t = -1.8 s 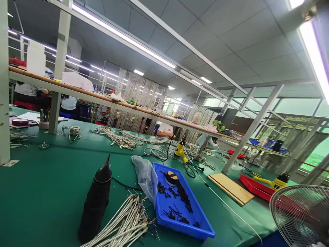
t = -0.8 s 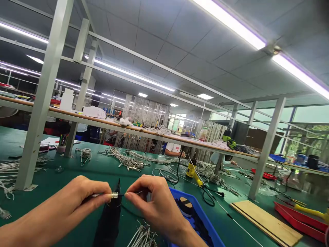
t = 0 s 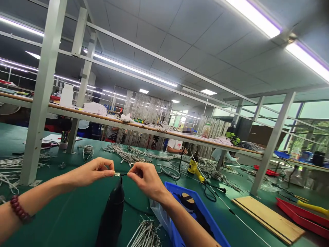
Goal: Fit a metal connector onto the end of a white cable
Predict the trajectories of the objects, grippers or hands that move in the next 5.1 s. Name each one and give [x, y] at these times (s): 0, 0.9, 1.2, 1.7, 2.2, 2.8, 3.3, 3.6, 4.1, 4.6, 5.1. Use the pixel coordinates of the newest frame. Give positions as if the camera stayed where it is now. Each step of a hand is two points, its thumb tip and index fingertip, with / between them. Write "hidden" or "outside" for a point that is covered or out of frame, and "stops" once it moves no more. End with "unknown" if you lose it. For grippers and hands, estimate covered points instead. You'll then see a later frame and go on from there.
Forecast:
left hand: [119, 171]/[109, 179] [119, 176]/[109, 181] [119, 174]/[108, 180] [120, 174]/[105, 180] [120, 175]/[109, 181] [119, 178]/[109, 182] [119, 177]/[110, 186] [119, 177]/[110, 186] [119, 176]/[114, 183] [119, 175]/[107, 183] [120, 176]/[109, 182]

